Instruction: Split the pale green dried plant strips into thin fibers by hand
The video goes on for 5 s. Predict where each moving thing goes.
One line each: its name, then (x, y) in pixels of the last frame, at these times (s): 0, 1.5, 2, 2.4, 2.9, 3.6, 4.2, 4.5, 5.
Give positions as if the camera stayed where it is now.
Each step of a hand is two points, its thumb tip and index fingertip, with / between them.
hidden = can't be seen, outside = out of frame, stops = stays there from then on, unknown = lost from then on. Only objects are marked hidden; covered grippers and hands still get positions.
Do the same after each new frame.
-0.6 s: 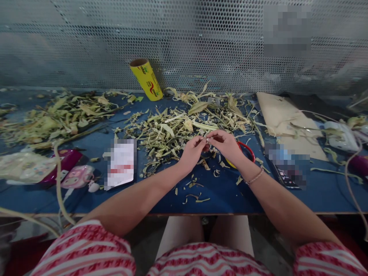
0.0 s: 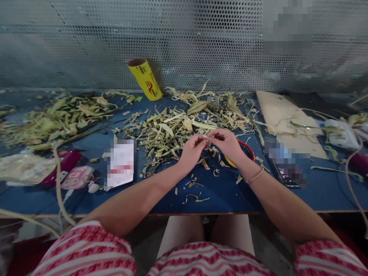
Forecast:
right hand: (206, 138)/(207, 138) (208, 136)/(204, 136) (207, 137)/(204, 138) (208, 134)/(207, 133) (210, 135)/(209, 133) (210, 132)/(212, 137) (208, 134)/(211, 137) (211, 129)/(214, 133) (214, 127)/(219, 131)

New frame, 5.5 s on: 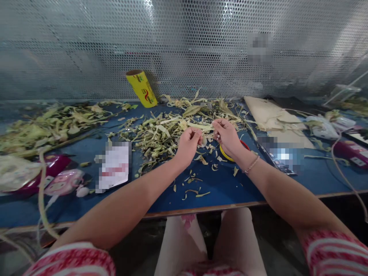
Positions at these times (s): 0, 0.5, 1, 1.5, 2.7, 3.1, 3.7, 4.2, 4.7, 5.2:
small pale green dried plant strip: (206, 137) (202, 136) (204, 134) (201, 135) (198, 138) (198, 138) (202, 135) (204, 132) stops
right hand: (210, 119)/(215, 125) (206, 124)/(209, 132) (203, 128)/(209, 134) (199, 133)/(204, 136) (211, 132)/(221, 139) (226, 124)/(231, 131) (203, 128)/(206, 137) (203, 130)/(204, 135) (204, 130)/(205, 134) (203, 128)/(213, 133)

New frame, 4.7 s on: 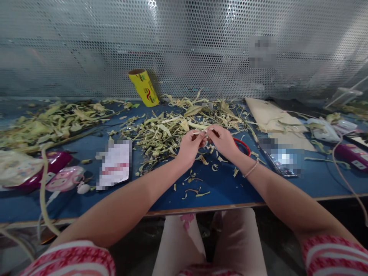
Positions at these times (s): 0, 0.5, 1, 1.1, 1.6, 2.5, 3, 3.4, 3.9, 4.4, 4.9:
left hand: (206, 131)/(203, 137) (207, 132)/(204, 138) (205, 131)/(202, 135) (205, 130)/(202, 135) (208, 132)/(205, 137) (212, 135)/(211, 135) (211, 134)/(207, 140) (204, 129)/(202, 139) (205, 132)/(205, 137) (208, 136)/(206, 139) (204, 134)/(203, 138)
right hand: (205, 131)/(206, 134) (204, 129)/(213, 134) (204, 130)/(212, 134) (205, 130)/(212, 134) (206, 127)/(213, 132) (206, 126)/(211, 133) (206, 128)/(210, 133) (210, 135)/(206, 129) (208, 133)/(209, 135) (208, 133)/(209, 132) (208, 134)/(207, 136)

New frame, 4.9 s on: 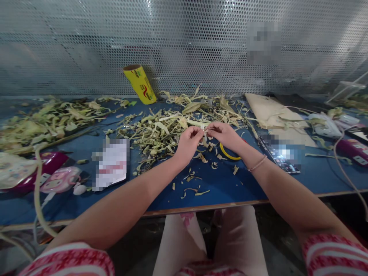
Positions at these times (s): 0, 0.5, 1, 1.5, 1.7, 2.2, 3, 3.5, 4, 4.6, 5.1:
right hand: (207, 132)/(206, 133) (207, 129)/(205, 130) (206, 131)/(198, 133) (206, 130)/(202, 131) (207, 129)/(202, 128) (205, 131)/(202, 129) (205, 130)/(201, 129) (206, 130)/(201, 130) (203, 132)/(205, 132) (205, 130)/(208, 129) (206, 129)/(209, 128)

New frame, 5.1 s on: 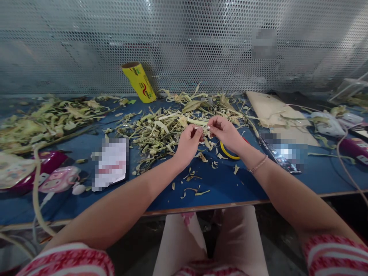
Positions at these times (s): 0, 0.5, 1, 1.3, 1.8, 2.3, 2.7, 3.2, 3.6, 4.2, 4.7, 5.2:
left hand: (203, 126)/(201, 133) (203, 127)/(203, 134) (205, 132)/(205, 136) stops
right hand: (206, 128)/(209, 126) (206, 122)/(208, 131) (208, 123)/(208, 130) (207, 126)/(205, 131) (203, 132)/(205, 131) (203, 133)/(206, 131) (205, 131)/(204, 130) (206, 128)/(207, 127) (207, 127)/(207, 126) (206, 129)/(205, 129) (208, 129)/(204, 129) (209, 130)/(198, 129)

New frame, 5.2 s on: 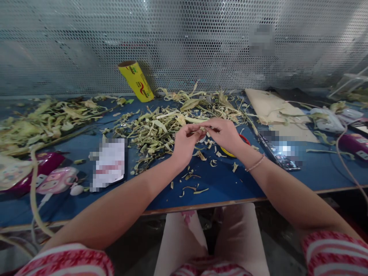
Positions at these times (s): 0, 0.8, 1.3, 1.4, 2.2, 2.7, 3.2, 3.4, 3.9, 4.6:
left hand: (203, 130)/(199, 128) (201, 130)/(196, 128) (203, 134)/(199, 129) (205, 135)/(200, 129) (202, 124)/(199, 134) (198, 123)/(196, 134) (200, 122)/(194, 132) (201, 122)/(194, 132) (194, 117)/(190, 129) (203, 125)/(199, 132)
right hand: (207, 128)/(196, 128) (204, 124)/(206, 127) (207, 124)/(208, 128) (206, 124)/(208, 127) (203, 127)/(205, 130) (199, 131)/(202, 134) (201, 124)/(206, 128) stops

